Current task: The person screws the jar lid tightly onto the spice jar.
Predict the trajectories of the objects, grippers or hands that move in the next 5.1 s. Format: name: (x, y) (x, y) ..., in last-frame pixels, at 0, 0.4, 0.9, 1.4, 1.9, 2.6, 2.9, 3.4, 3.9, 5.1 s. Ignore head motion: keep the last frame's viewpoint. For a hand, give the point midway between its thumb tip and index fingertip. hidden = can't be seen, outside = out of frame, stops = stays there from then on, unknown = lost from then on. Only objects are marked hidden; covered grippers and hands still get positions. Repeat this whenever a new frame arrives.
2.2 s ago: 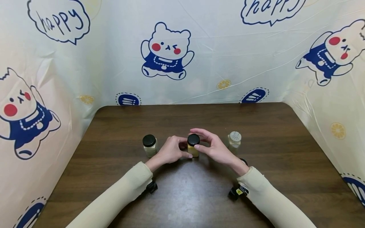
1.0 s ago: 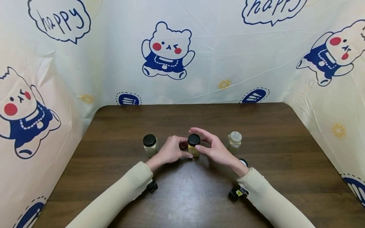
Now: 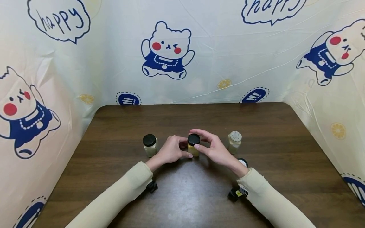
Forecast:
right hand: (187, 138) (187, 139) (187, 139) (187, 139) (187, 140) (187, 140) (187, 140) (187, 140) (189, 141) (214, 153)

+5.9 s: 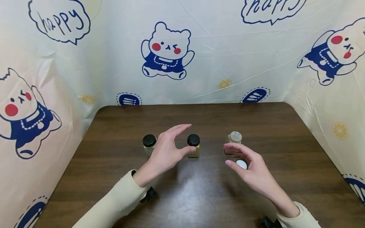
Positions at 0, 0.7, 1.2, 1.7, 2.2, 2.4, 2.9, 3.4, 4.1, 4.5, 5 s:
left hand: (188, 138) (207, 150) (216, 161) (223, 166) (223, 156) (223, 152) (223, 148) (222, 144) (224, 143) stops
right hand: (220, 154) (225, 155) (228, 156) (234, 154) (238, 153) (237, 154) (237, 157) (236, 160) (234, 161) stops

